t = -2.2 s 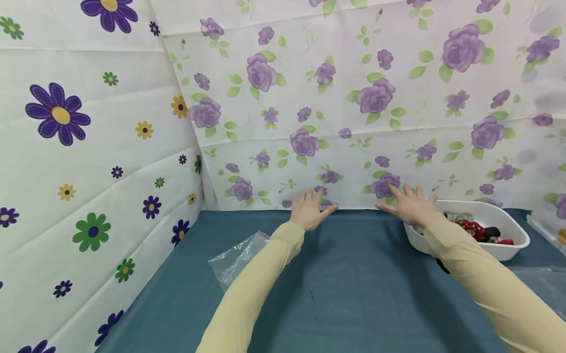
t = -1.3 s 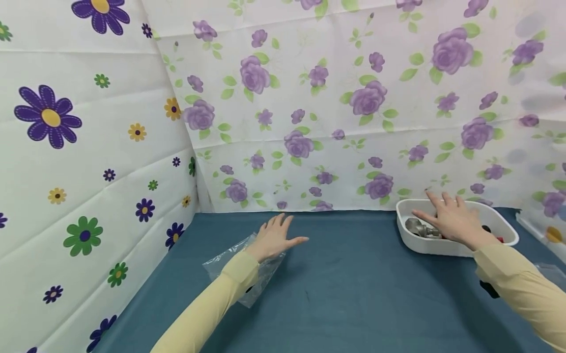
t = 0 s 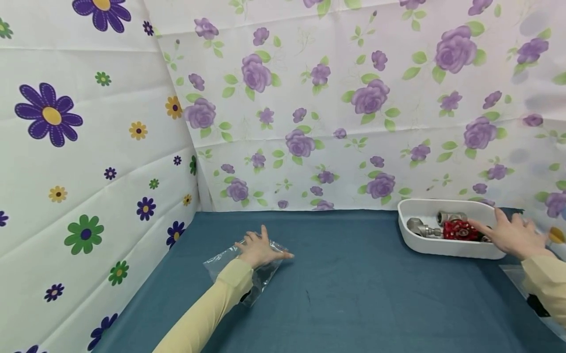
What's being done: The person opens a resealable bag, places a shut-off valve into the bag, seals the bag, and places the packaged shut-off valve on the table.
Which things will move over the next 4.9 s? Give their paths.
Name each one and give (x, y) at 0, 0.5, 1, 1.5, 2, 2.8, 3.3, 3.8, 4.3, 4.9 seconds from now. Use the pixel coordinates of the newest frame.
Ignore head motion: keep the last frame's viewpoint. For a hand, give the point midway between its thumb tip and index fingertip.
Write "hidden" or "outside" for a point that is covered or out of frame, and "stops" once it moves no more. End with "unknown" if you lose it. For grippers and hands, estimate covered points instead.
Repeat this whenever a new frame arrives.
clear resealable plastic bag: (250, 268) (250, 268) (251, 266) (257, 265) (264, 266) (267, 268) (265, 268) (267, 269) (270, 268) (282, 267)
white plastic tray of valves: (455, 229) (455, 229) (455, 229) (455, 229) (455, 229) (453, 228) (452, 228) (449, 229) (434, 227) (412, 226)
black shut-off valve with red handwheel: (485, 234) (485, 234) (485, 234) (485, 234) (485, 234) (483, 232) (483, 232) (479, 232) (462, 231) (438, 229)
left hand: (274, 238) (275, 242) (278, 239) (282, 243) (278, 238) (275, 239) (273, 239) (276, 239) (279, 236) (290, 232)
right hand: (478, 212) (480, 217) (481, 223) (481, 224) (478, 226) (475, 218) (474, 217) (472, 217) (451, 217) (427, 215)

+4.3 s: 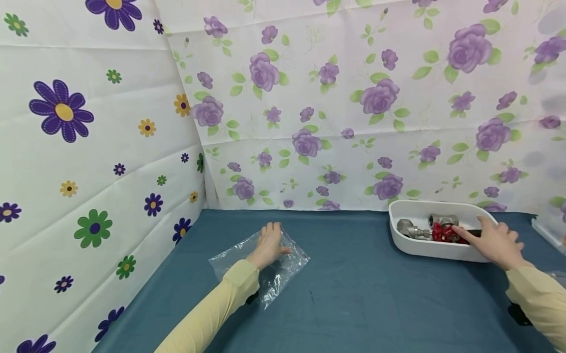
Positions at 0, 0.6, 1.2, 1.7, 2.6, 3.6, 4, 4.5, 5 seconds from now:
clear resealable plastic bag: (274, 268) (286, 266) (301, 263) (310, 263) (323, 262) (333, 266) (343, 264) (349, 261) (356, 260)
white plastic tray of valves: (443, 230) (419, 229) (413, 228) (400, 229) (384, 228) (368, 228) stops
black shut-off valve with red handwheel: (472, 235) (447, 233) (440, 232) (428, 232) (409, 231) (394, 231) (396, 233) (400, 236) (400, 236)
left hand: (284, 235) (295, 231) (304, 229) (314, 226) (326, 224) (333, 226) (336, 226) (341, 228) (349, 227)
right hand: (461, 220) (435, 218) (428, 218) (416, 220) (398, 221) (385, 221) (393, 214) (380, 208) (373, 222)

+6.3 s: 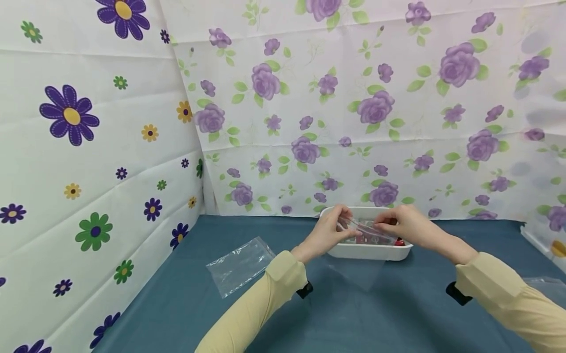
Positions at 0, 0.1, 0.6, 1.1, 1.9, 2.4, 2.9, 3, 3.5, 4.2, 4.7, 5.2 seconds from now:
clear resealable plastic bag: (360, 253) (360, 252) (363, 252) (366, 251) (366, 256) (369, 247) (369, 248) (368, 248) (367, 256) (369, 261) (370, 271) (364, 266)
left hand: (352, 222) (353, 221) (358, 227) (360, 229) (360, 233) (365, 249) (368, 252) (367, 251) (357, 230) (356, 239) (362, 250) (351, 248)

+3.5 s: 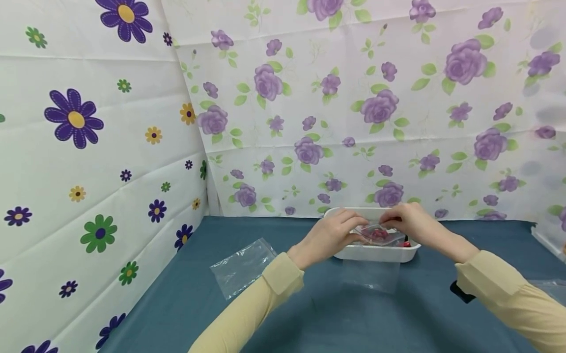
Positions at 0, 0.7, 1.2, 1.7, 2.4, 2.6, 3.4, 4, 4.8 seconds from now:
clear resealable plastic bag: (371, 258) (373, 263) (375, 274) (369, 268) stops
black shut-off valve with red handwheel: (404, 242) (404, 242) (404, 242) (404, 242) (404, 242) (404, 242) (400, 238) (399, 237) (395, 225)
left hand: (361, 232) (360, 241) (366, 252) (355, 250) (352, 252) stops
right hand: (375, 224) (372, 228) (364, 232) (366, 229) (383, 222) (384, 228) (391, 243) (398, 242) (387, 227)

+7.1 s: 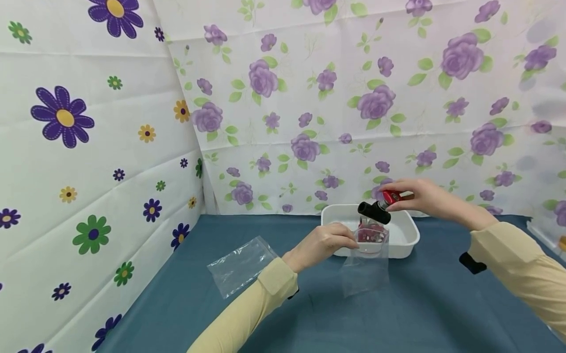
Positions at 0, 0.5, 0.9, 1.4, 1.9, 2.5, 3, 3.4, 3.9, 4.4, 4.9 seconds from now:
clear resealable plastic bag: (366, 262) (366, 260) (367, 261) (370, 260) (371, 265) (370, 274) (369, 281) stops
black shut-off valve with red handwheel: (379, 208) (373, 208) (373, 218) (378, 231) (376, 241) (374, 264) (371, 277) (371, 280) (370, 285) stops
left hand: (350, 247) (349, 246) (349, 245) (350, 245) (353, 246) (356, 252) (357, 256) (358, 259) (357, 259) (356, 260) (350, 254)
right hand: (377, 199) (377, 196) (376, 205) (370, 220) (364, 237) (363, 256) (363, 269) (362, 272) (375, 258) (388, 262) (391, 253)

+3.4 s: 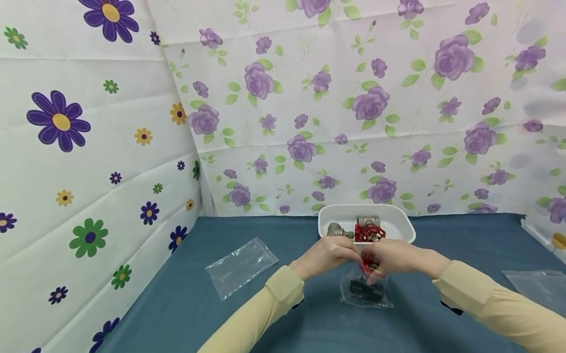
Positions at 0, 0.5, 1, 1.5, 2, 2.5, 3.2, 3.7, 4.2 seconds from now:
clear resealable plastic bag: (365, 280) (365, 283) (366, 283) (368, 281) (372, 275) (372, 268) stops
black shut-off valve with red handwheel: (367, 279) (367, 284) (367, 284) (369, 283) (375, 289) (373, 280) stops
left hand: (354, 258) (354, 259) (352, 259) (347, 254) (346, 247) (346, 245) (349, 238) (347, 244) (347, 245)
right hand: (359, 271) (371, 257) (384, 261) (387, 252) (391, 244) stops

